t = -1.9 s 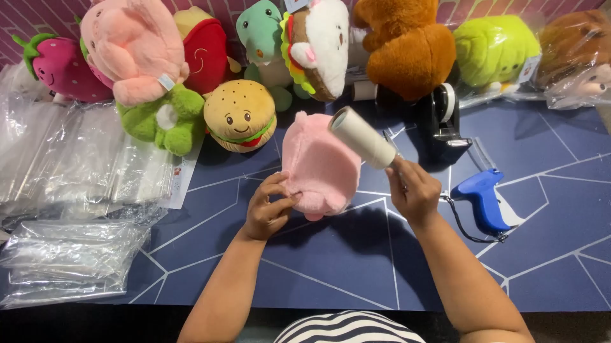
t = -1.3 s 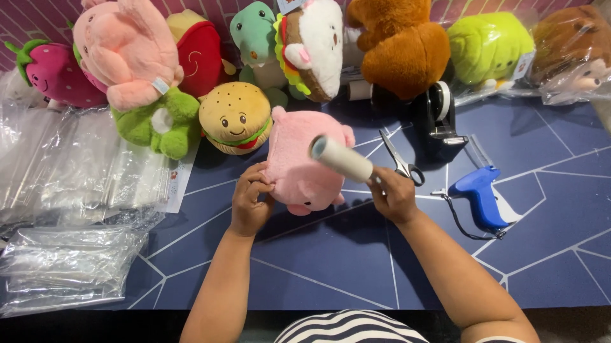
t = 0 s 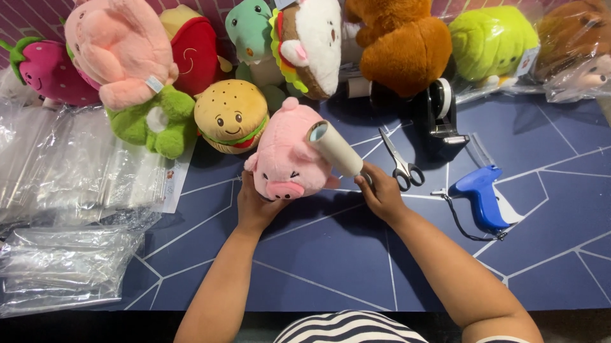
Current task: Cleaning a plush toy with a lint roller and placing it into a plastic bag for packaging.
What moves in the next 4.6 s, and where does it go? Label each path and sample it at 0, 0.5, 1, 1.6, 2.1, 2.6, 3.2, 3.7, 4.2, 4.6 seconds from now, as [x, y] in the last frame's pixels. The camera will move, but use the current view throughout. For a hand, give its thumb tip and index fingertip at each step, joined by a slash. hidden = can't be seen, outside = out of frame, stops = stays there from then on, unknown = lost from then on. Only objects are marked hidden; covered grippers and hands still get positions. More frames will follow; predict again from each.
pink pig plush: [292, 152] [297, 154] [304, 158] [304, 156] [315, 161] [314, 163] [318, 170] [311, 169] [291, 163] [293, 166]
lint roller: [341, 154] [341, 167] [341, 172] [325, 190] [333, 184] [335, 199] [355, 157] [391, 135] [347, 200] [345, 170]
left hand: [298, 192]/[260, 167] [298, 197]/[261, 170] [302, 202]/[267, 164] [299, 197]/[272, 162] [308, 198]/[293, 172] [299, 193]/[294, 172] [307, 207]/[295, 174] [300, 190]/[298, 182] [245, 179]/[259, 183] [251, 181]/[263, 186]
right hand: [358, 176]/[356, 160] [362, 179]/[356, 168] [364, 186]/[360, 173] [349, 198]/[347, 186] [369, 183]/[354, 178] [364, 192]/[357, 188] [384, 164]/[382, 155] [410, 155]/[414, 144] [370, 199]/[366, 183] [363, 176]/[363, 167]

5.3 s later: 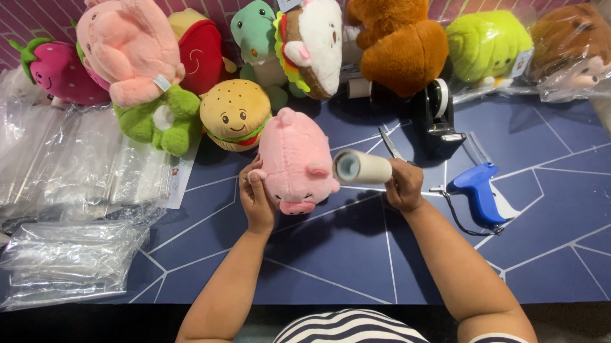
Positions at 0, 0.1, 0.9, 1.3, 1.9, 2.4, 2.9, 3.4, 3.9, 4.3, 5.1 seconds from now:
pink pig plush: [295, 160] [295, 160] [301, 166] [300, 167] [310, 166] [316, 171] [305, 164] [303, 163] [298, 165] [294, 158] [297, 158]
lint roller: [368, 169] [356, 187] [354, 143] [351, 144] [323, 200] [337, 171] [385, 138] [376, 139] [369, 140] [371, 136] [327, 206]
left hand: [251, 175]/[264, 179] [252, 175]/[264, 180] [261, 177]/[272, 182] [292, 205]/[254, 151] [318, 214]/[285, 164] [324, 216]/[292, 169] [310, 203]/[277, 161] [304, 200]/[284, 162] [272, 178]/[278, 174] [256, 166]/[270, 170] [265, 171]/[270, 175]
right hand: [386, 176]/[377, 165] [376, 186]/[367, 173] [372, 158]/[373, 152] [367, 160]/[369, 156] [349, 201]/[347, 185] [361, 176]/[362, 161] [404, 156]/[401, 143] [396, 157]/[395, 144] [388, 154]/[387, 143] [388, 153]/[385, 144] [350, 204]/[345, 186]

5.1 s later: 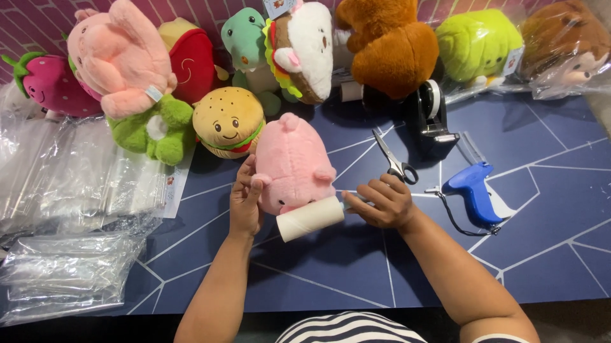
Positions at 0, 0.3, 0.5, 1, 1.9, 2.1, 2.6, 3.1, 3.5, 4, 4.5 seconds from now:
pink pig plush: [293, 166] [299, 164] [295, 160] [295, 158] [290, 164] [292, 165] [289, 161] [290, 159] [289, 160] [305, 163] [311, 152]
lint roller: [324, 214] [328, 186] [316, 209] [309, 213] [325, 213] [337, 189] [322, 216] [318, 210] [315, 212] [353, 150] [364, 149]
left hand: [260, 180]/[266, 184] [275, 185]/[276, 191] [269, 181]/[273, 187] [269, 179]/[272, 185] [237, 172]/[252, 175] [241, 173]/[256, 177] [236, 173]/[251, 175] [244, 170]/[257, 170] [247, 175]/[252, 167] [267, 183]/[266, 175] [286, 186]/[272, 167]
right hand: [347, 211]/[341, 193] [351, 189]/[350, 177] [340, 205]/[336, 195] [332, 208]/[328, 201] [345, 198]/[339, 190] [360, 180]/[352, 171] [348, 202]/[340, 192] [337, 201]/[331, 190] [334, 202]/[332, 192] [348, 175]/[342, 165] [335, 183]/[340, 174]

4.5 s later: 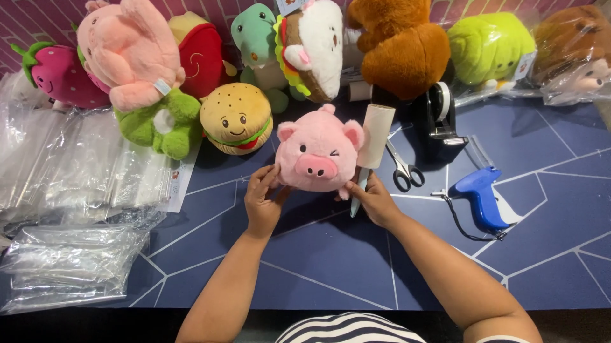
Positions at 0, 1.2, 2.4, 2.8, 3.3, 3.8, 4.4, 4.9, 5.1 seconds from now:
pink pig plush: [319, 152] [320, 152] [311, 153] [301, 154] [302, 168] [298, 165] [300, 168] [312, 181] [312, 179]
lint roller: [372, 151] [375, 147] [377, 144] [355, 159] [330, 185] [326, 186] [341, 178] [381, 139] [374, 139]
left hand: [292, 186]/[279, 166] [297, 188]/[291, 187] [285, 185]/[281, 192] [271, 185]/[270, 181] [263, 187]/[264, 175] [262, 182]/[263, 172] [263, 186]/[262, 176] [273, 194]/[262, 193] [275, 196]/[264, 194]
right hand: [341, 185]/[347, 175] [348, 181]/[353, 172] [381, 155]/[361, 172] [362, 178]/[352, 190] [346, 199]/[344, 196] [341, 200]/[343, 203] [352, 194]/[349, 191] [377, 156]/[374, 171] [373, 158]/[376, 166]

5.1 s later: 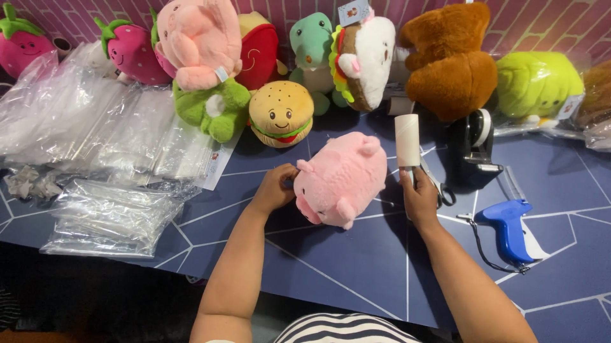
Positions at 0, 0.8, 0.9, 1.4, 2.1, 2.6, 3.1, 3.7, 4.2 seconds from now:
pink pig plush: [341, 179] [341, 178] [341, 178] [354, 183] [330, 199] [338, 193] [331, 174] [335, 174] [335, 176]
lint roller: [408, 152] [396, 156] [395, 157] [396, 149] [371, 163] [378, 161] [390, 168] stops
left hand: [303, 189]/[294, 185] [304, 193]/[297, 188] [304, 194]/[299, 189] [315, 229]/[314, 167] [281, 257]/[313, 170] [391, 164]/[361, 129] [328, 223]/[297, 178] [345, 228]/[316, 179] [342, 227]/[311, 189]
right hand: [403, 170]/[404, 178] [395, 175]/[403, 173] [395, 176]/[403, 175] [399, 180]/[400, 175] [378, 189]/[378, 184] [385, 181]/[392, 175] [370, 201]/[380, 174] [381, 200]/[382, 183] [452, 170]/[450, 171]

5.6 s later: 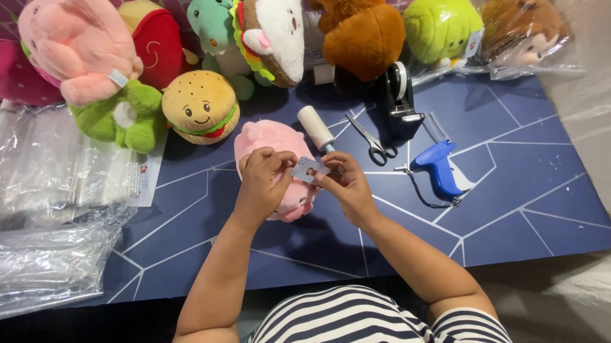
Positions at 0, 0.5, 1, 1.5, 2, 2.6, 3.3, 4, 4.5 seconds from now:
small paper hang tag: [309, 171] [304, 182] [309, 184] [306, 191] [309, 190] [306, 193] [309, 196] [307, 188] [308, 186]
blue tagging gun: [440, 167] [440, 167] [440, 167] [440, 167] [440, 167] [439, 169] [441, 181] [323, 224] [321, 218]
left hand: [292, 169]/[295, 163] [299, 185]/[302, 171] [295, 183]/[301, 167] [290, 178]/[295, 170] [301, 188]/[299, 173] [295, 188]/[293, 175] [297, 191]/[295, 177] [296, 194]/[294, 178] [292, 189]/[292, 178]
right hand: [319, 176]/[324, 160] [312, 188]/[316, 174] [308, 189]/[310, 171] [306, 195]/[304, 193] [306, 198]/[313, 185] [445, 161]/[457, 161] [434, 211]/[444, 181] [324, 235]/[326, 205] [320, 228]/[321, 199]

